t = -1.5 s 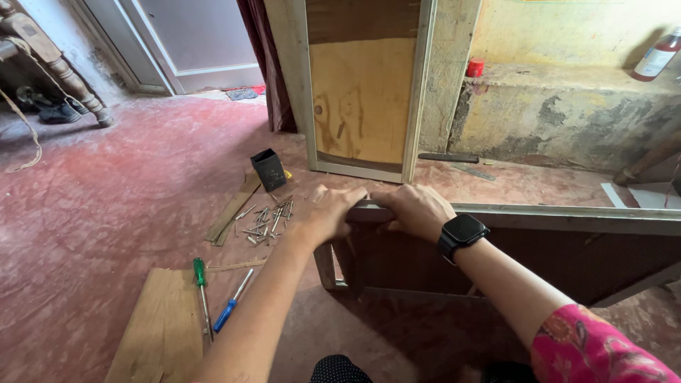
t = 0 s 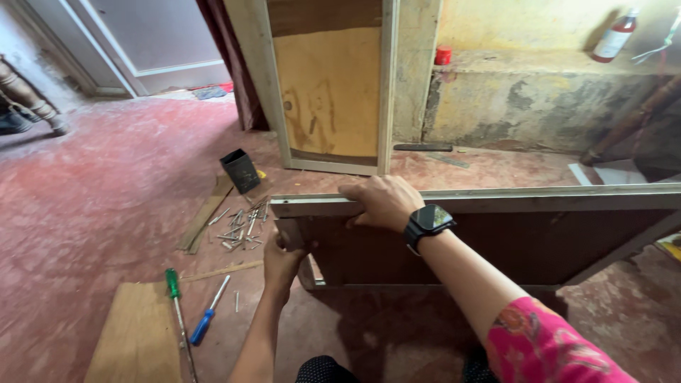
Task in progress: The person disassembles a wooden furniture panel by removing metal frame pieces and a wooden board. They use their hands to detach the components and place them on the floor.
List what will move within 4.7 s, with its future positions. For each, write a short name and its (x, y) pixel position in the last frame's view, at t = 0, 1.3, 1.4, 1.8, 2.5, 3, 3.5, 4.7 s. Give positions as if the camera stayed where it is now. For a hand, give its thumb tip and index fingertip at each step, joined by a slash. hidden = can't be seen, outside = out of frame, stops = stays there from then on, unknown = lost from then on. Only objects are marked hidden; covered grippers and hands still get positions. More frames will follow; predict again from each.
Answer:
metal-framed dark wooden panel: (468, 239) (475, 240) (482, 235) (465, 233) (449, 231) (457, 236) (447, 236) (434, 236)
left hand: (314, 245)/(298, 234) (347, 216)/(354, 157) (343, 212)/(359, 165) (364, 225)/(354, 180) (353, 230)/(339, 184) (349, 229)/(338, 188) (340, 230)/(327, 194) (499, 232)/(512, 171)
right hand: (350, 227)/(342, 190) (365, 210)/(364, 198) (368, 211)/(376, 162) (647, 264)/(663, 264) (675, 262)/(634, 253) (638, 261)/(618, 252) outside (556, 172)/(554, 185)

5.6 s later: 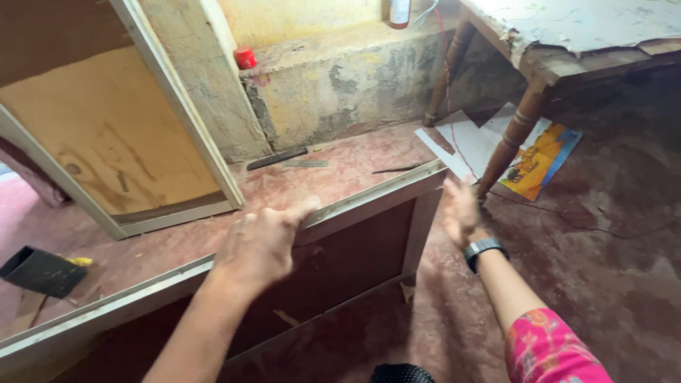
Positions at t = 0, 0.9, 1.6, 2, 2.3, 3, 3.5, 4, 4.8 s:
metal-framed dark wooden panel: (277, 282) (242, 329) (240, 338) (245, 334) (261, 336) (231, 357) (245, 360) (262, 354) (258, 354)
left hand: (281, 242)/(317, 207) (317, 266)/(312, 228) outside/(40, 341) outside/(37, 342) outside/(27, 342) outside outside outside outside
right hand: (461, 208)/(445, 211) (288, 189)/(308, 200) (297, 205)/(316, 216) (160, 305)/(170, 246) outside/(62, 350) outside/(77, 339) outside/(127, 347) outside/(91, 362) outside/(74, 381)

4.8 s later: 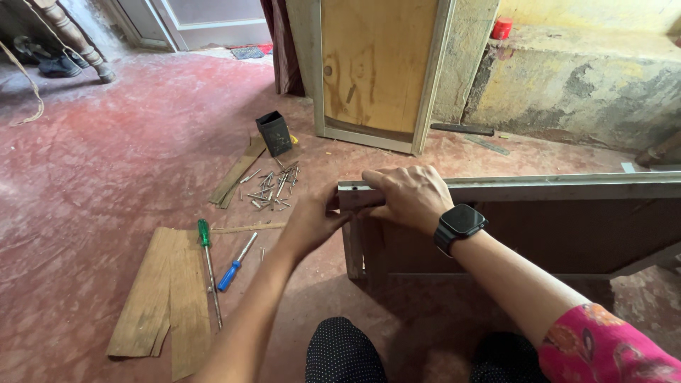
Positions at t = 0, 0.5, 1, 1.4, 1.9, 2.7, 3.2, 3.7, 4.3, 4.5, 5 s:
metal-framed dark wooden panel: (511, 232) (523, 230) (546, 235) (542, 233) (546, 239) (533, 246) (528, 247) (514, 242) (514, 242) (521, 240) (538, 237)
dark brown veneer strip: (396, 250) (396, 250) (396, 250) (396, 250) (401, 252) (407, 312) (455, 348) (571, 382) hidden hidden hidden
left hand: (351, 213)/(347, 186) (411, 246)/(365, 228) (359, 182)/(360, 150) (364, 193)/(360, 181) (369, 189)/(359, 181) (367, 186)/(359, 179) (369, 184)/(359, 179) (363, 177)/(354, 171) (365, 175)/(355, 170) (369, 179)/(361, 173) (371, 192)/(360, 178)
right hand: (364, 212)/(378, 184) (355, 199)/(378, 187) (364, 187)/(371, 180) (381, 221)/(377, 201) (398, 236)/(376, 208) (398, 343)/(392, 345) (492, 372)/(497, 362) (632, 350)/(653, 325) outside (496, 258)/(545, 195) (421, 220)/(435, 171)

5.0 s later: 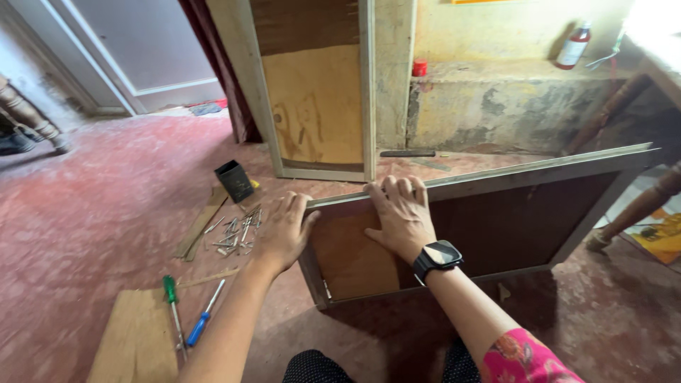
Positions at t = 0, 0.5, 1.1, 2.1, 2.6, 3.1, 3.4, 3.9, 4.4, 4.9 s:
metal-framed dark wooden panel: (463, 229) (462, 230) (466, 235) (474, 233) (457, 233) (448, 231) (452, 226) (448, 230) (453, 219) (438, 222)
left hand: (318, 212)/(307, 202) (306, 138)/(274, 100) (347, 190)/(325, 199) (353, 189)/(327, 201) (338, 194)/(314, 216) (421, 208)/(454, 153) (442, 226)/(453, 161) (471, 184)/(496, 161) (510, 208)/(503, 160) (497, 207)/(496, 160)
right hand: (367, 232)/(371, 186) (373, 237)/(373, 190) (374, 246)/(374, 197) (377, 229)/(397, 179) (418, 211)/(438, 188) (434, 210)/(447, 169) (491, 182)/(514, 156) (597, 195)/(633, 180) (629, 216)/(598, 215) (608, 227)/(577, 225)

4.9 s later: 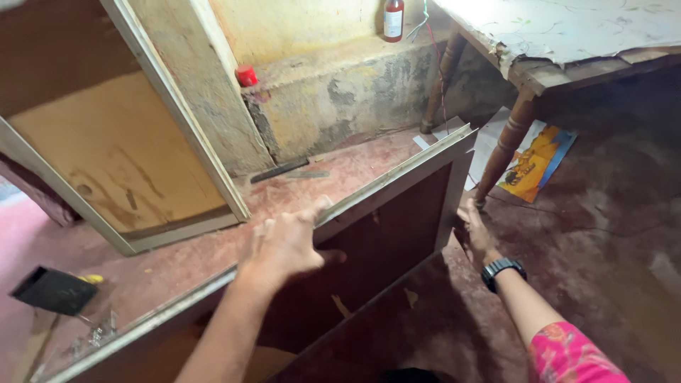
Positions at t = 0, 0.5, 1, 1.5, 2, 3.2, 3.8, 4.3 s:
metal-framed dark wooden panel: (309, 277) (309, 270) (303, 274) (311, 274) (332, 268) outside (95, 351) (133, 343)
left hand: (343, 264)/(326, 201) (311, 254)/(320, 204) (312, 259)/(319, 218) (298, 256)/(318, 210) (292, 254)/(317, 219) outside outside outside/(47, 379)
right hand: (474, 204)/(451, 207) (440, 244)/(428, 247) (412, 264)/(403, 266) (440, 236)/(440, 230) (456, 250)/(449, 246) (236, 168)/(225, 162) (218, 56)/(208, 58) (221, 100)/(216, 104)

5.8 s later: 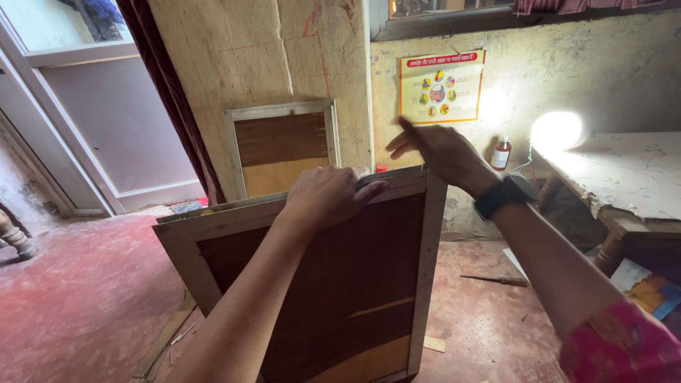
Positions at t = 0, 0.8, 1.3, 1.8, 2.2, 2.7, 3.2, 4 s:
metal-framed dark wooden panel: (325, 298) (324, 296) (317, 286) (315, 288) (315, 287) (313, 284) (312, 280) (322, 273)
left hand: (385, 185)/(354, 195) (260, 108)/(229, 66) (306, 108)/(287, 79) (367, 163)/(347, 189) (365, 171)/(349, 186) (359, 176)/(356, 188) (352, 184)/(353, 193) (296, 169)/(254, 139)
right hand: (404, 132)/(395, 134) (401, 176)/(379, 162) (395, 176)/(377, 167) (385, 180)/(387, 178) (375, 129)/(385, 132) (352, 158)/(333, 140) (345, 158)/(332, 141) (344, 159)/(343, 149)

